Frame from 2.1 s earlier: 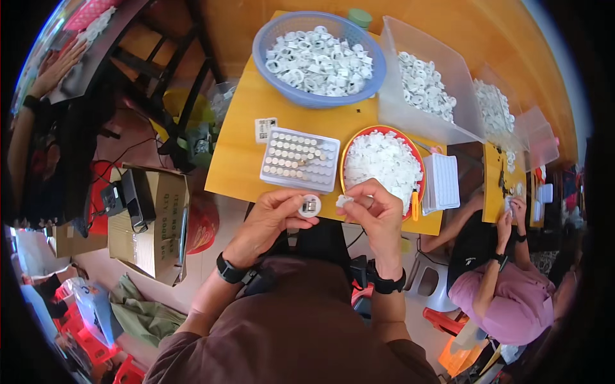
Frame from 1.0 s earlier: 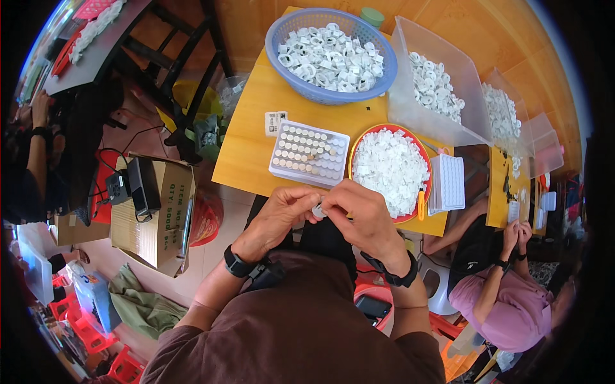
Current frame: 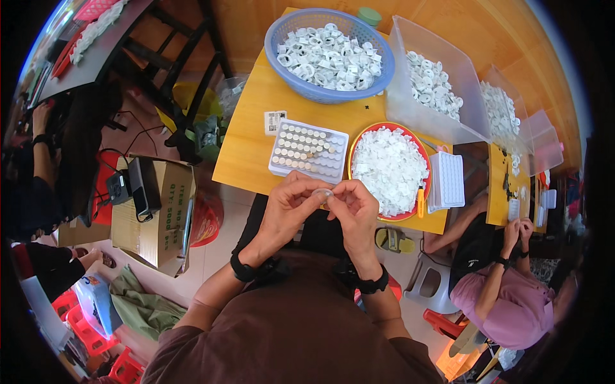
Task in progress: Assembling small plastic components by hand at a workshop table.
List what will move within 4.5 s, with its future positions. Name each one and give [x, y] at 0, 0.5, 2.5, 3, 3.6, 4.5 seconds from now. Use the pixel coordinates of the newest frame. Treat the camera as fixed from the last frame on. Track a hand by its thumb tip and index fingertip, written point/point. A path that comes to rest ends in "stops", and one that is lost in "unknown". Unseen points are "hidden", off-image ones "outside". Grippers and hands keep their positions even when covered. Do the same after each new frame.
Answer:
round white plastic housing: [323, 196] [319, 195] [317, 190] [409, 125] hidden hidden
left hand: [323, 196]/[329, 189] [318, 195]/[324, 188] [310, 195]/[316, 186] [296, 182]/[302, 163] [271, 179]/[279, 173] [298, 171]/[309, 160]
right hand: [329, 197]/[334, 192] [322, 194]/[327, 192] [325, 198]/[331, 195] [413, 135]/[416, 128] [368, 79]/[367, 76] [330, 160]/[324, 150]

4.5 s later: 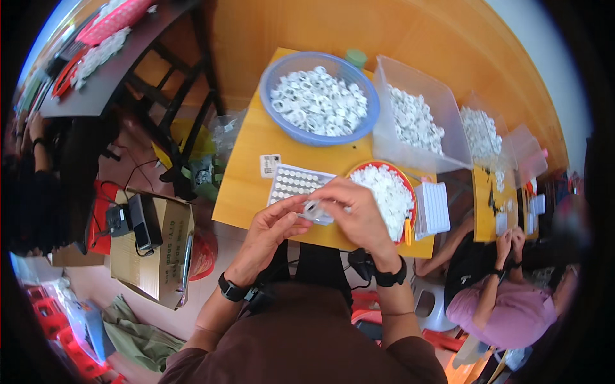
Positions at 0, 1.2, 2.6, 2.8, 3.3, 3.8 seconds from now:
round white plastic housing: [312, 209] [300, 239] [301, 232] [296, 230] [289, 228] [288, 229]
silver button cell battery: hidden [318, 189] [301, 232] hidden hidden hidden
left hand: [293, 213]/[303, 202] [292, 239]/[300, 230] [295, 234]/[300, 224] [287, 231]/[293, 220] [279, 231]/[287, 219] [280, 232]/[287, 219]
right hand: [322, 202]/[317, 193] [325, 195]/[328, 190] [308, 239]/[306, 231] [311, 232]/[311, 221] [314, 202]/[310, 197] [317, 206]/[312, 199]

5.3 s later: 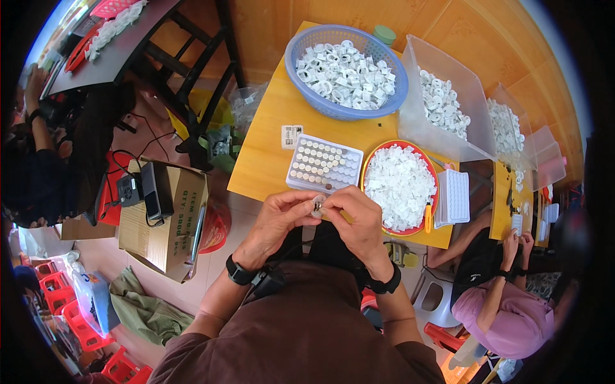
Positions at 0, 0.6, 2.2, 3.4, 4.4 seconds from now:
small white plastic cover: hidden hidden [392, 191] [329, 213] [339, 208]
right hand: [327, 209]/[329, 203] [330, 206]/[335, 202] [393, 196]/[393, 189] [335, 215]/[337, 210] [345, 211]/[346, 201]

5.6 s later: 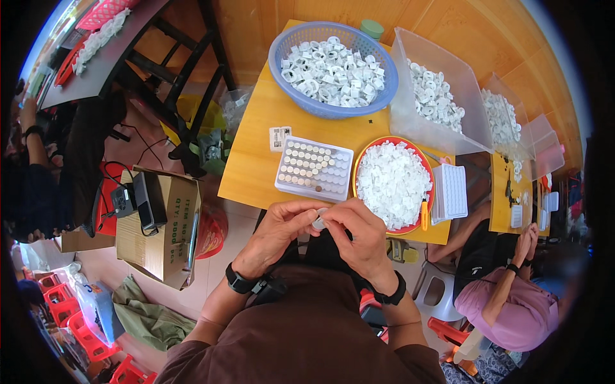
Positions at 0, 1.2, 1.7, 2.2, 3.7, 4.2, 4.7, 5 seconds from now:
round white plastic housing: [319, 221] [312, 211] [331, 204] [332, 212] [319, 200] hidden hidden hidden
left hand: [314, 212]/[325, 205] [314, 212]/[320, 202] [319, 212]/[327, 192] [319, 218]/[330, 201] [314, 201]/[322, 190] [255, 177]/[261, 173] [255, 182]/[260, 176] [257, 185]/[261, 180]
right hand: [330, 222]/[327, 215] [317, 211]/[323, 207] [337, 203]/[340, 198] [336, 211]/[336, 202] [327, 202]/[330, 194] [420, 119]/[421, 109] [363, 92]/[359, 88] [354, 105]/[352, 97]

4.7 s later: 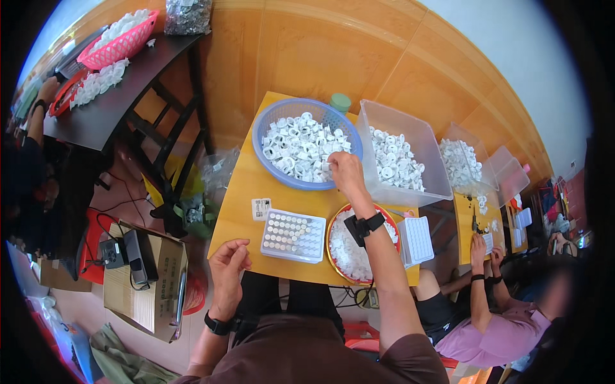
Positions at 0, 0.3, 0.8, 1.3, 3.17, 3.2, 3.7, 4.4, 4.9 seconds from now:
round white plastic housing: hidden hidden hidden [319, 150] [279, 270] [279, 270] [284, 270] stops
silver button cell battery: hidden hidden hidden hidden [299, 250] [299, 250] [291, 266] [287, 271] hidden
left hand: [243, 248]/[247, 242] [245, 250]/[248, 246] [252, 253]/[256, 249] [251, 254]/[255, 250] [271, 270]/[279, 261] [270, 269]/[279, 261] [275, 268]/[283, 259] stops
right hand: [332, 164]/[330, 160] [325, 175]/[323, 168] [322, 181]/[324, 172] [318, 159]/[316, 147] [303, 253]/[303, 247] [302, 252]/[303, 248] [298, 266]/[300, 262] [296, 273]/[296, 268] [323, 229]/[323, 225]

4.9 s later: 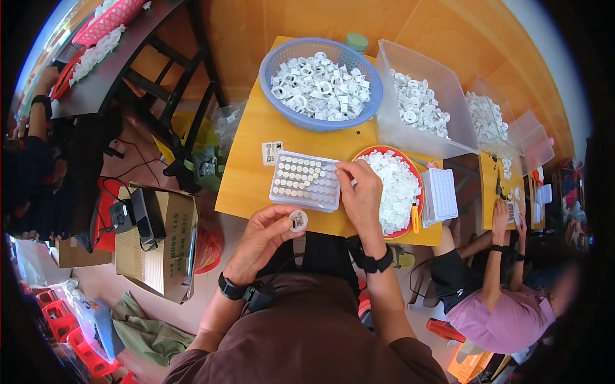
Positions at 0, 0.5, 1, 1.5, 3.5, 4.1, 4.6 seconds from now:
round white plastic housing: [298, 221] [293, 219] [295, 219] [297, 218] [303, 223] [314, 225] [309, 226]
silver button cell battery: hidden hidden [323, 176] [299, 215] [304, 221] hidden hidden
left hand: [287, 220]/[295, 211] [284, 219]/[291, 210] [286, 218]/[294, 209] [289, 218]/[297, 206] [297, 219]/[303, 211] [306, 220]/[314, 215] [300, 221]/[307, 215]
right hand: [339, 173]/[340, 168] [335, 176]/[329, 168] [333, 179]/[332, 172] [309, 218]/[308, 213] [312, 224]/[312, 218] [319, 219]/[325, 211] [316, 223]/[322, 215]

